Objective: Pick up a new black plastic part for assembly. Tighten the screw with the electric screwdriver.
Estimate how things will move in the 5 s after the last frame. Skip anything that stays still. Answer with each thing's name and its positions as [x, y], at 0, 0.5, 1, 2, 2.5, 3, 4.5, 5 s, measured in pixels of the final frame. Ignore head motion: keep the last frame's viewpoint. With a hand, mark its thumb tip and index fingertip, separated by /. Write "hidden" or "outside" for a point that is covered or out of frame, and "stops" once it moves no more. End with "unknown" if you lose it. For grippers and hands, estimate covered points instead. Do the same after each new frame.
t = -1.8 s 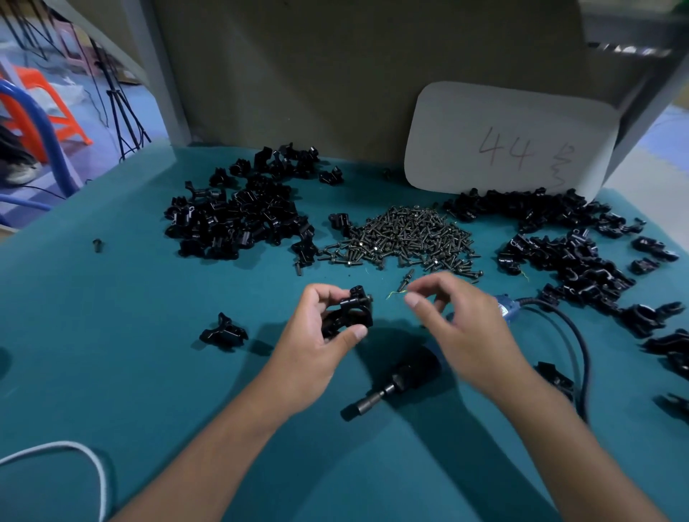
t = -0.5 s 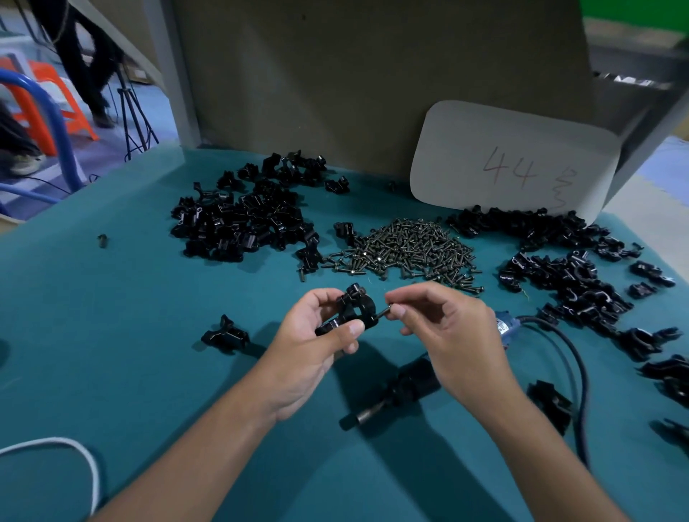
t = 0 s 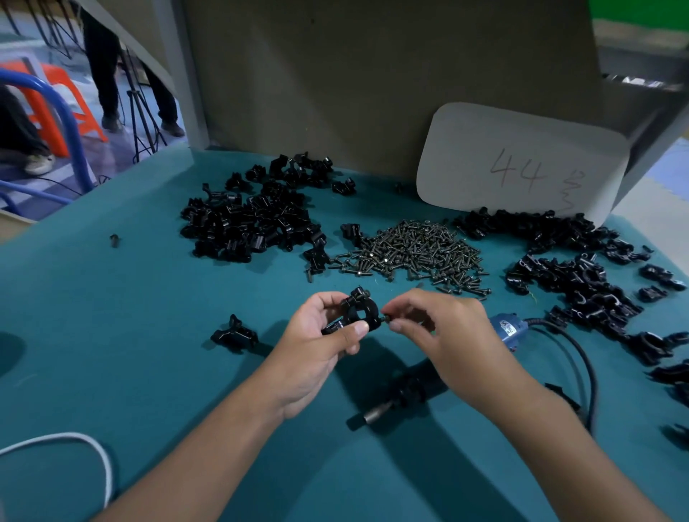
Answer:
black plastic clamp assembly: [355, 312] [360, 324] [369, 331] [353, 320] [346, 318] [359, 331] [393, 372] [389, 365]
blue electric screwdriver: [436, 375] [436, 375] [436, 375] [436, 375] [454, 362] [587, 325] [538, 317] [532, 317]
small metal screw: [385, 317] [385, 325] [395, 336] [381, 327] [373, 323] [388, 340] [419, 382] [416, 376]
left hand: [365, 327]/[356, 301] [369, 342]/[361, 313] [378, 350]/[373, 318] [361, 334]/[351, 311] [357, 330]/[345, 306] [370, 346]/[364, 310] [396, 383]/[406, 353] unknown
right hand: [386, 322]/[383, 317] [379, 322]/[409, 344] [397, 331]/[413, 341] [453, 305]/[457, 357] [446, 333]/[467, 358] [561, 280]/[580, 261] [611, 261]/[610, 264] unknown

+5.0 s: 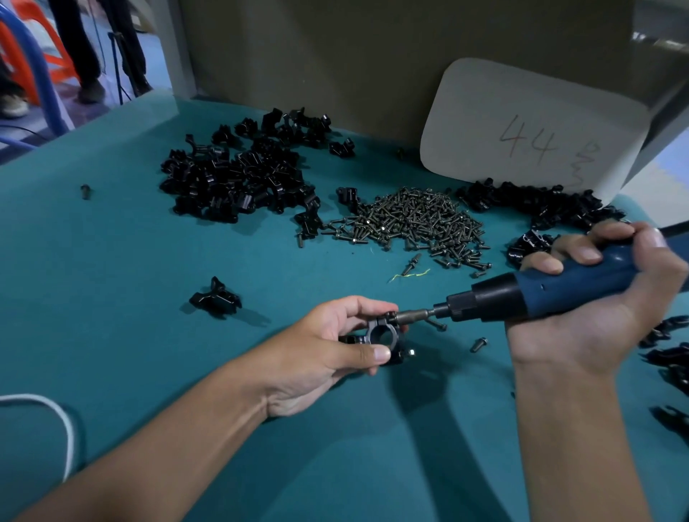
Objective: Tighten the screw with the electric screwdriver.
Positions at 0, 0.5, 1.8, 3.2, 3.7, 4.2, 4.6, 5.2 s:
black plastic clamp assembly: [381, 336] [377, 329] [374, 333] [368, 335] [366, 333] stops
blue electric screwdriver: [560, 287] [553, 287] [539, 284] [549, 296] [540, 296] [532, 295] [527, 295] [527, 296]
small metal screw: [409, 350] [406, 344] [404, 348] [387, 349] [386, 347] stops

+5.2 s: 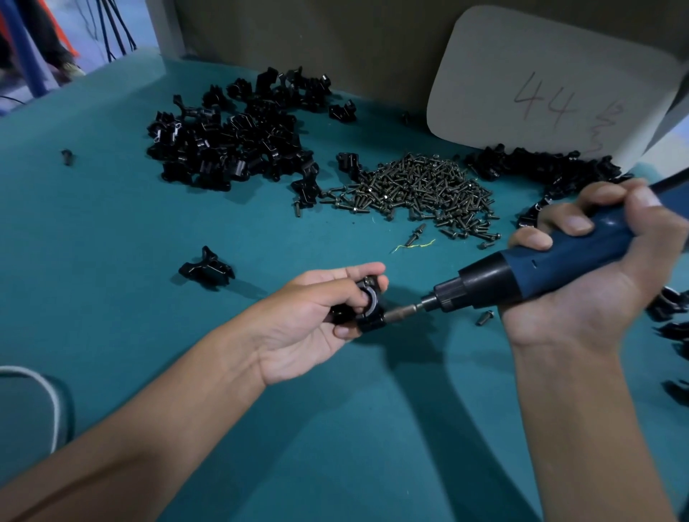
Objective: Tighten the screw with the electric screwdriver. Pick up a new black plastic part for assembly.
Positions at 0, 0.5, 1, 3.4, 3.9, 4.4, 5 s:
black plastic clamp assembly: [362, 305] [354, 310] [331, 262] hidden hidden hidden hidden
blue electric screwdriver: [546, 262] [566, 265] [507, 275] [471, 271] stops
black plastic bracket body: hidden hidden hidden hidden [232, 167] [293, 209] [370, 273]
black plastic clamp cap: hidden hidden hidden hidden [561, 220] [565, 202] [417, 280]
left hand: [362, 306]/[384, 278] [358, 304]/[381, 283] [329, 257]/[345, 231] [302, 202]/[316, 198] [227, 177]/[221, 165] [273, 205]/[281, 201] [374, 270]/[362, 260]
right hand: [612, 197]/[619, 198] [605, 218]/[583, 220] [536, 221]/[518, 256] [656, 232]/[648, 222] [556, 228]/[562, 211] [554, 207]/[549, 205] [420, 282]/[404, 255]

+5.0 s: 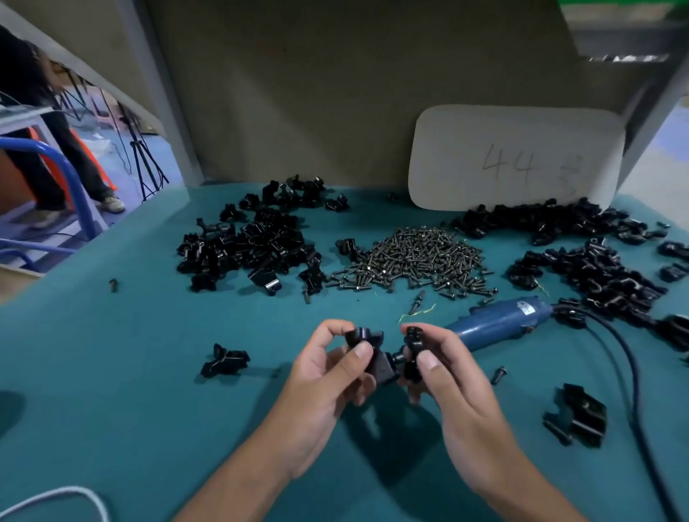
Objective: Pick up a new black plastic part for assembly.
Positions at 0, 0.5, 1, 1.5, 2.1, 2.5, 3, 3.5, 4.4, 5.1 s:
black plastic bracket body: [371, 353] [375, 356] [400, 351] [391, 374] [355, 334] [361, 351] [360, 341] [374, 349] [376, 361] [372, 361]
black plastic clamp cap: [413, 353] [414, 359] [442, 335] [423, 382] [411, 361] [412, 358] [422, 351] [419, 355] [428, 358] [418, 350]
left hand: [374, 350]/[363, 341] [358, 339]/[339, 371] [395, 372]/[391, 336] [401, 369]/[406, 349] [357, 346]/[359, 325] [369, 358]/[363, 336] [358, 344]/[354, 309] [394, 372]/[387, 338] [362, 355]/[384, 346] [390, 369]/[392, 340]
right hand: [417, 355]/[398, 332] [411, 368]/[406, 329] [433, 352]/[432, 321] [382, 394]/[387, 357] [405, 373]/[409, 327] [413, 373]/[406, 335] [423, 363]/[416, 325] [421, 362]/[403, 333] [433, 363]/[403, 334] [419, 359]/[413, 322]

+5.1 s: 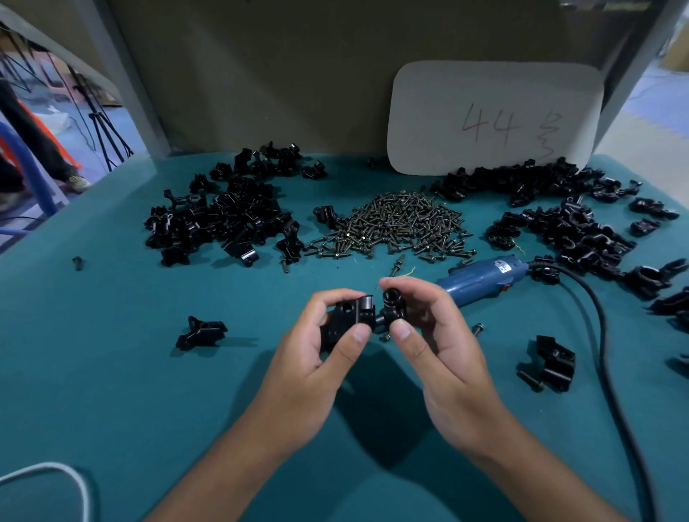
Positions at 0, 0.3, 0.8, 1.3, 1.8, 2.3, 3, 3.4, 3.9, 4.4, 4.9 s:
black plastic bracket body: [348, 321] [349, 327] [346, 333] [345, 336] [308, 306] [300, 301] [312, 314] [320, 316] [336, 324] [339, 330] [312, 301]
black plastic clamp cap: [394, 307] [385, 312] [382, 315] [378, 318] [333, 294] [326, 286] [340, 297] [348, 302] [364, 312] [370, 317] [337, 286]
small metal screw: hidden hidden hidden hidden hidden [350, 278] [354, 295] [361, 301] [374, 308] [379, 310] hidden
left hand: [366, 327]/[369, 299] [369, 327]/[372, 303] [372, 331]/[376, 303] [372, 333]/[376, 309] [322, 291]/[331, 286] [310, 287]/[321, 276] [334, 307]/[335, 289] [344, 310]/[346, 295] [358, 322]/[359, 304] [383, 345]/[368, 308] [341, 317]/[337, 285]
right hand: [395, 316]/[389, 280] [384, 326]/[381, 290] [381, 338]/[375, 304] [382, 343]/[370, 308] [401, 264]/[389, 258] [358, 283]/[356, 278] [357, 295]/[360, 301] [357, 308]/[364, 303] [374, 301]/[393, 335] [381, 306]/[396, 351] [399, 251]/[403, 253]

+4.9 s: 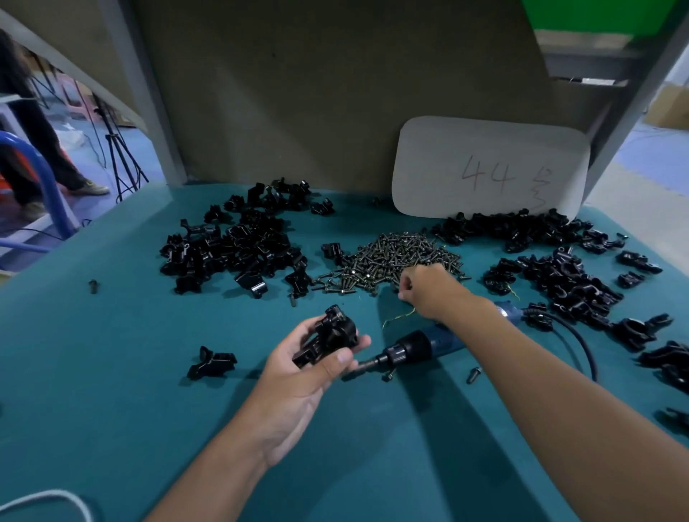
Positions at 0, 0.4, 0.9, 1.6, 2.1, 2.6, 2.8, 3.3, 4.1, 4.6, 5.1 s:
black plastic bracket body: [322, 340] [321, 343] [332, 353] [336, 356] [340, 357] [339, 356] [337, 355] [341, 360] [342, 362] stops
black plastic clamp cap: [346, 326] [345, 327] [358, 339] [362, 343] [368, 345] [367, 344] [363, 342] [370, 349] [371, 352] [375, 351] [378, 351]
small metal screw: [402, 290] [373, 342] [372, 359] [377, 355] [385, 355] [382, 358] [380, 358] [384, 358] [382, 361] [385, 361] hidden
left hand: [350, 357]/[345, 324] [347, 362]/[341, 321] [359, 375]/[352, 332] [361, 376]/[359, 336] [371, 380]/[369, 342] [373, 379]/[364, 340] [364, 374]/[364, 341] [377, 377]/[367, 344] [375, 380]/[367, 342] [371, 378]/[373, 347] [372, 377]/[375, 349]
right hand: [401, 291]/[405, 293] [385, 341]/[378, 339] [389, 355]/[382, 351] [383, 356]/[379, 353] [383, 360]/[384, 369] [385, 360]/[386, 356] [384, 359]/[383, 352] [389, 351]/[395, 374] [387, 357]/[391, 372] [389, 355]/[401, 380] [389, 366]/[402, 382]

